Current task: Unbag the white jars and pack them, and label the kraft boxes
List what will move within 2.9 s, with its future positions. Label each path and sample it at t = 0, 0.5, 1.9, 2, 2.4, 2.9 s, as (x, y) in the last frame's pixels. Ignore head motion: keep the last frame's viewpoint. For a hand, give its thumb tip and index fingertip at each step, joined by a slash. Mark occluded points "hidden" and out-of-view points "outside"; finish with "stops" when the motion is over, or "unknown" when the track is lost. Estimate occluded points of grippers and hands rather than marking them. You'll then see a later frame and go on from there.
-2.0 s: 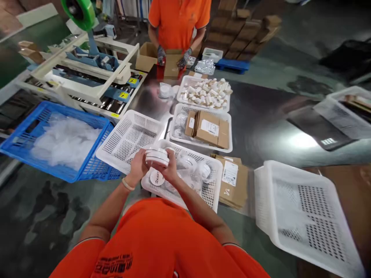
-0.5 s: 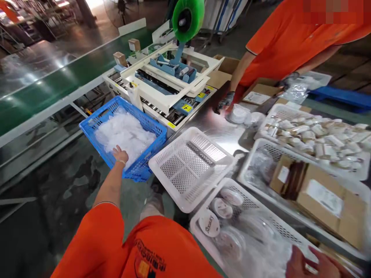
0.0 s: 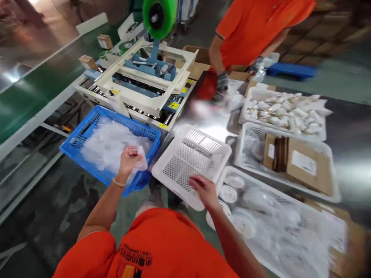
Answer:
stack of white jars: hidden hidden (239, 197) (221, 189) (237, 210) (243, 224)
bubble wrap pouch: (138, 160) (191, 192) hidden hidden hidden hidden
left hand: (144, 152)/(138, 151) (196, 168)/(189, 166) unknown
right hand: (188, 180)/(187, 180) (209, 198)/(205, 195) (243, 204)/(244, 191) (219, 197)/(225, 186) (238, 216)/(239, 197) (251, 221)/(242, 212)

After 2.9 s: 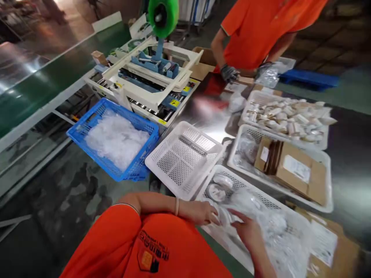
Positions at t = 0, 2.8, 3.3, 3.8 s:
stack of white jars: hidden (223, 197) (208, 177) (211, 175)
clear plastic pouch: hidden (180, 161) (187, 170) hidden
left hand: (207, 216)/(210, 221) (186, 173)/(182, 174) (181, 170)/(183, 174) (193, 171)/(207, 163)
right hand: (232, 216)/(226, 208) (227, 200)/(227, 192) (212, 178)/(205, 170) (207, 180)/(218, 174)

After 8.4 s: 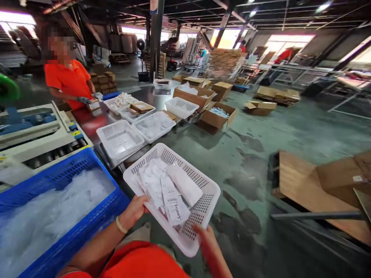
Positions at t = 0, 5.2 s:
white basket of white sachets: (172, 195) (156, 97)
stack of flat kraft boxes with handwritten mark: (172, 117) (152, 115)
right hand: (193, 225)/(191, 220) (153, 105)/(150, 108)

